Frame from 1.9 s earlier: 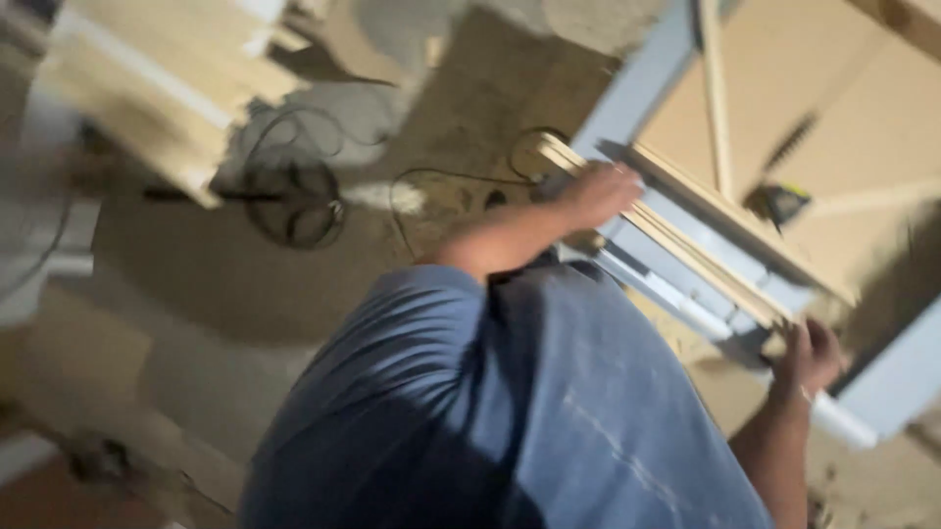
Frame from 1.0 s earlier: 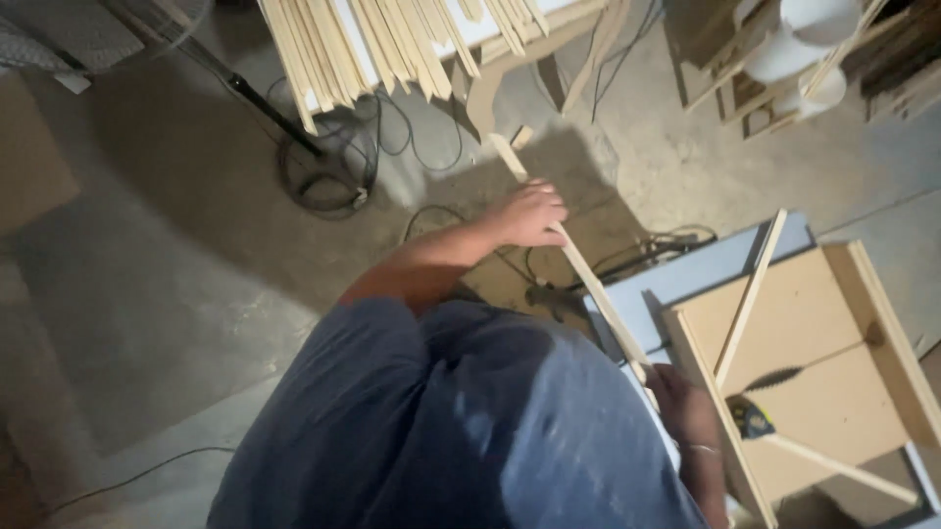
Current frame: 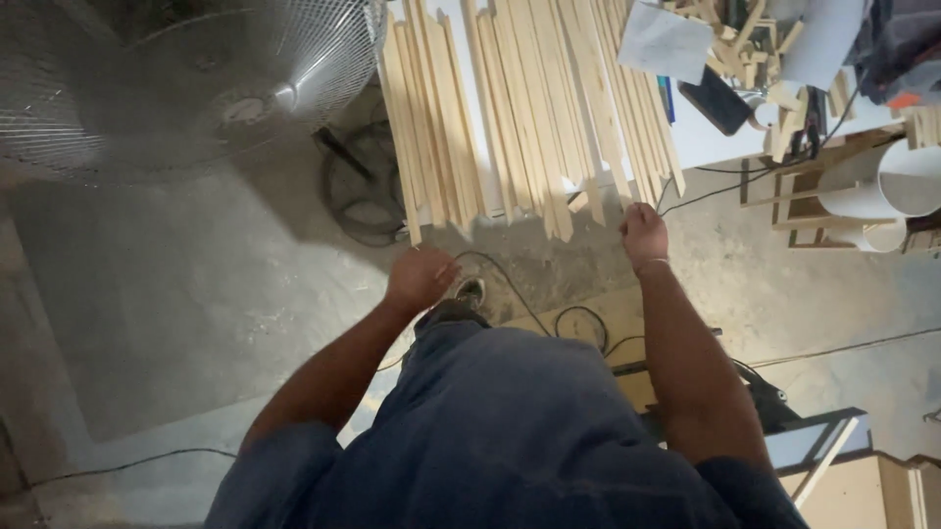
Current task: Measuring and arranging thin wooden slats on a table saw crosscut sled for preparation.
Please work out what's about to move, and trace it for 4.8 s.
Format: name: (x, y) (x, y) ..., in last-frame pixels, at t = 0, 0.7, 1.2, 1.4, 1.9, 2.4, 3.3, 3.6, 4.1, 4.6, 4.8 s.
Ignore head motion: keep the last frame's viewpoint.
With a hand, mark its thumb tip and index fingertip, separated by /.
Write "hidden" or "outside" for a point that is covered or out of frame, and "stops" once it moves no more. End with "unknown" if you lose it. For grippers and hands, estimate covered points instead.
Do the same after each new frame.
thin wooden slat: (603, 96) (587, 115) (587, 115) (587, 115) (587, 115) (587, 115) hidden hidden hidden hidden hidden
thin wooden slat with a knot: hidden hidden hidden hidden (425, 123) (429, 130) (736, 445) outside outside stops
left hand: (457, 269)/(445, 276) (449, 200)/(439, 209) (449, 209)/(449, 226) (451, 221)/(446, 230) (459, 231)/(443, 231) (467, 239)/(460, 243) (652, 395)/(673, 378) (678, 476)/(692, 467) outside (681, 527)/outside (691, 510)/(715, 507)
right hand: (634, 211)/(626, 212) (553, 214)/(549, 208) (462, 242)/(457, 227) (466, 237)/(465, 225) (469, 216)/(469, 209) (451, 212)/(463, 204) (648, 433)/(662, 436) outside outside outside outside

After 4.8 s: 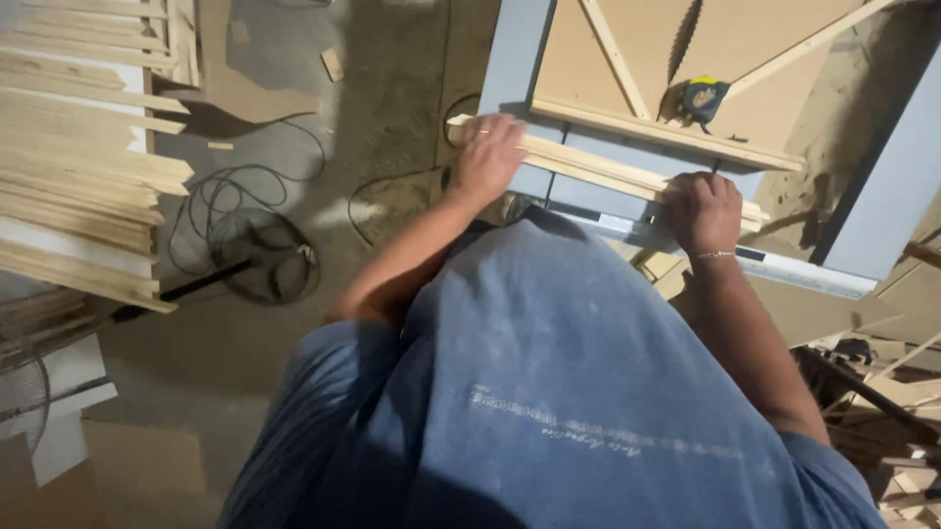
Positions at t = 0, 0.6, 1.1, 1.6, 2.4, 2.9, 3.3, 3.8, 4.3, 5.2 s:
thin wooden slat: (606, 179) (606, 167) (596, 175) (596, 175) (606, 176) (613, 176) (615, 176) (617, 179) (621, 178) (595, 163)
thin wooden slat with a knot: (606, 166) (611, 153) (747, 105) (586, 148) (609, 161) (615, 162) (618, 161) (621, 165) (626, 165) (611, 153)
left hand: (520, 152)/(519, 125) (471, 103)/(467, 107) (593, 204)/(610, 172) (525, 180)/(521, 172) (529, 145)/(523, 144) (468, 143)/(462, 126) (467, 134)/(466, 125) (474, 134)/(474, 131) (475, 133)/(474, 129) (458, 112)/(461, 106)
right hand: (678, 195)/(689, 186) (682, 183)/(691, 175) (775, 74)/(847, 55) (613, 171)/(598, 153) (649, 181)/(646, 166) (759, 205)/(793, 193) (750, 210)/(786, 197) (756, 220)/(793, 207) (768, 220)/(780, 220) (781, 194)/(796, 183)

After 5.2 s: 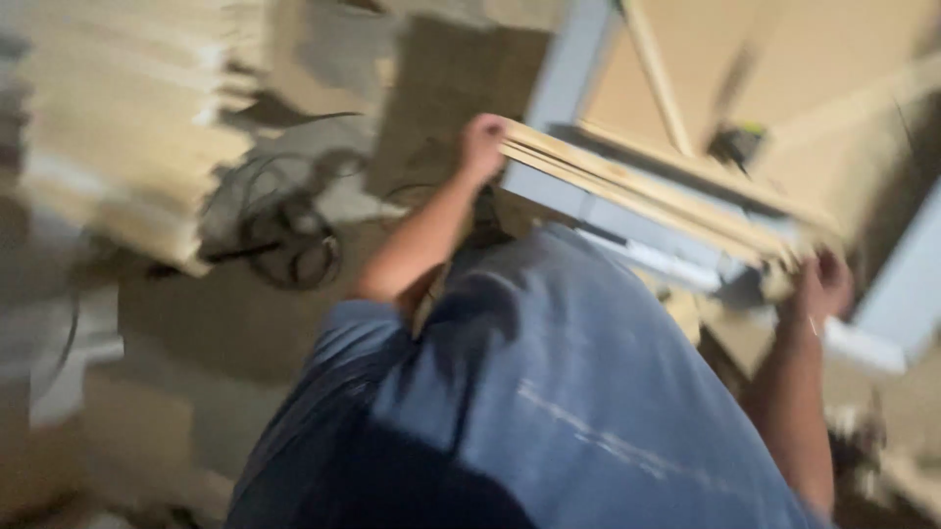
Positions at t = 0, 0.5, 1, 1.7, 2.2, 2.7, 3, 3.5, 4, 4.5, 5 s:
thin wooden slat with a knot: (644, 188) (506, 182) (260, 220) (115, 213) (81, 201) hidden hidden hidden hidden hidden hidden
thin wooden slat: hidden hidden hidden hidden hidden (45, 213) (81, 155) (136, 203) (71, 221) hidden hidden
left hand: (503, 127)/(506, 123) (338, 142)/(344, 138) (254, 218)/(258, 217) (99, 202)/(96, 206) (62, 203)/(70, 205) (31, 192)/(51, 208) (96, 204)/(68, 180) (144, 220)/(118, 203) (82, 222)/(88, 219) (104, 201)/(75, 199) (83, 209)/(66, 222)
right hand: (808, 253)/(824, 245) (678, 228)/(687, 228) (413, 236)/(407, 224) (332, 240)/(343, 227) (330, 251)/(346, 242) (339, 250)/(348, 244) (290, 212)/(284, 186) (252, 259)/(252, 213) (229, 260)/(211, 219) (304, 245)/(313, 230) (308, 244)/(316, 233)

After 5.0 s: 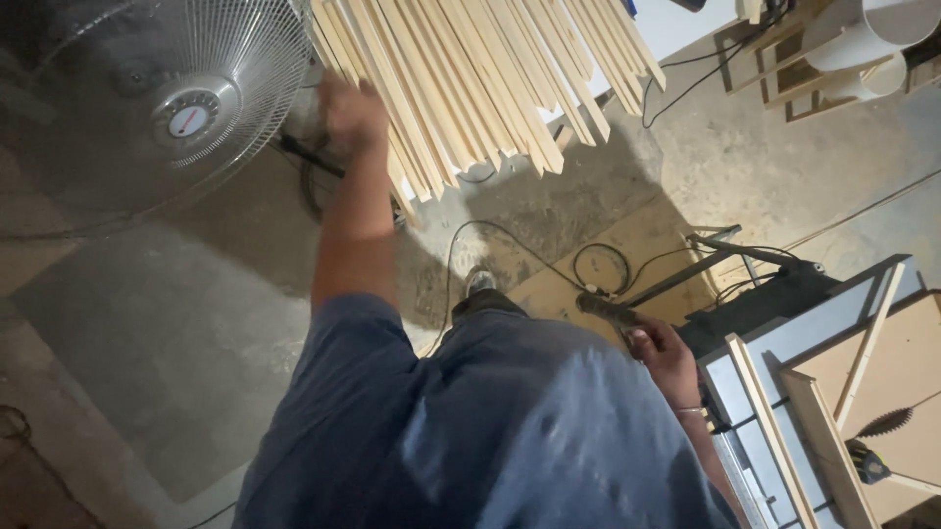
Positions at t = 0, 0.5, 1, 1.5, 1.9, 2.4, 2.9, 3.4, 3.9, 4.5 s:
thin wooden slat: (773, 433) (773, 433) (773, 433) (773, 433) (773, 433) (773, 433) (809, 447) (840, 463) (813, 446) (799, 439)
thin wooden slat: (350, 103) (356, 117) (321, 80) (688, 152) (853, 444) (819, 444) (793, 453) (817, 484) outside (790, 517)
left hand: (364, 77)/(332, 70) (356, 102)/(362, 124) (339, 133)/(328, 123) (673, 197)/(665, 200) (819, 419)/(833, 410) (809, 433)/(823, 430) (794, 430)/(792, 425) (814, 452)/(803, 447) (794, 442)/(807, 438) (791, 404)/(784, 401)
right hand: (636, 332)/(634, 320) (647, 332)/(642, 320) (677, 368)/(683, 356) (710, 368)/(719, 356) (846, 490)/(911, 504) (859, 515)/(871, 518) (814, 513)/(836, 510) outside outside (788, 502)/(799, 497)

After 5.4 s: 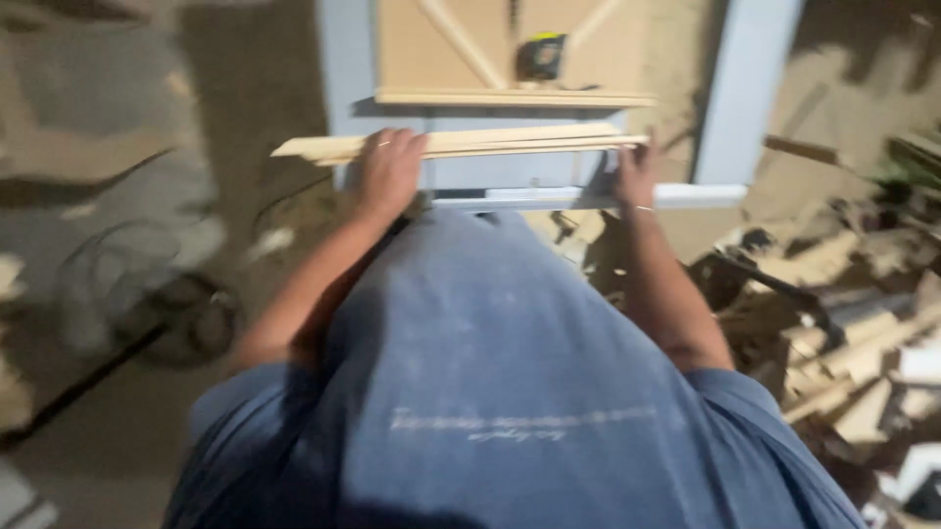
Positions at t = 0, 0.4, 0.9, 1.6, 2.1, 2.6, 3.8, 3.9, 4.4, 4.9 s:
thin wooden slat: (448, 140) (444, 141) (445, 143) (474, 134) (457, 135) stops
thin wooden slat: (478, 151) (449, 152) (451, 157) (477, 145) (455, 152) (458, 167) stops
thin wooden slat: hidden hidden hidden hidden hidden hidden outside outside outside (99, 128)
left hand: (416, 151)/(425, 145) (413, 152)/(426, 139) (413, 156)/(425, 142) (409, 157)/(424, 143) (349, 166)/(354, 157) (41, 262)/(64, 272) outside/(20, 283) outside/(24, 282) (14, 285)/(33, 279) (168, 221)/(160, 232)
right hand: (623, 142)/(648, 127) (608, 140)/(620, 123) (604, 143)/(616, 134) (611, 144)/(618, 138) (608, 142)/(631, 126) (488, 138)/(501, 126) (463, 150)/(455, 132) (470, 146)/(462, 126) (448, 145)/(439, 121) (367, 144)/(379, 100)

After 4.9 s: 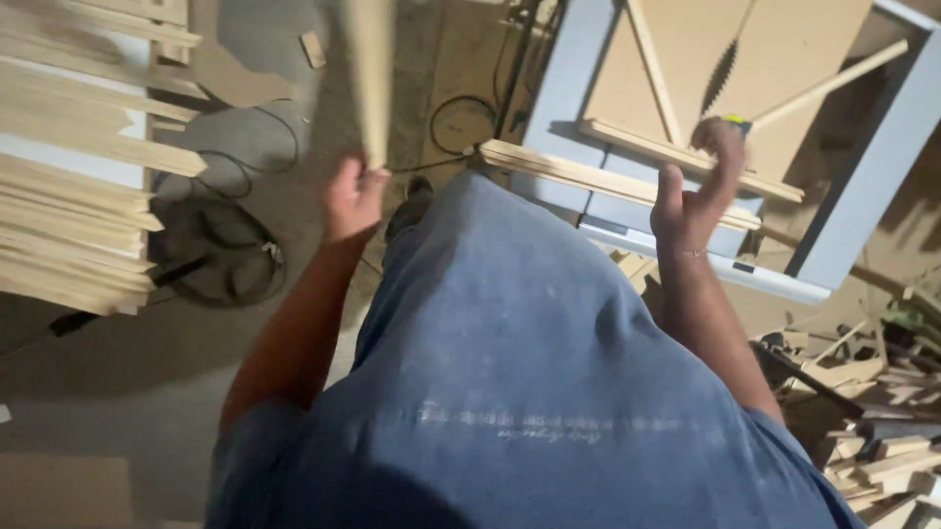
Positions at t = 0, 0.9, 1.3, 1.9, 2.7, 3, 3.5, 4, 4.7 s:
thin wooden slat: (620, 182) (620, 182) (620, 182) (622, 174) (623, 161) (618, 161) (619, 171) stops
thin wooden slat: (370, 73) (680, 227) (644, 215) (639, 188) (637, 179) (641, 180) (636, 185) (635, 180) (648, 179)
left hand: (384, 172)/(371, 179) (487, 167)/(482, 167) (493, 191)/(485, 193) (600, 185)/(610, 169) (594, 165)/(603, 154) (592, 164)/(602, 154) (586, 167)/(590, 163) (592, 169)/(599, 165) (605, 164)/(612, 159)
right hand: (665, 168)/(704, 137) (689, 235)/(698, 228) (656, 217)/(667, 213) (650, 190)/(663, 192) (755, 224)/(762, 212) (756, 215)/(762, 208) (751, 216)/(761, 211) (763, 216)/(765, 214) (767, 216)/(771, 219)

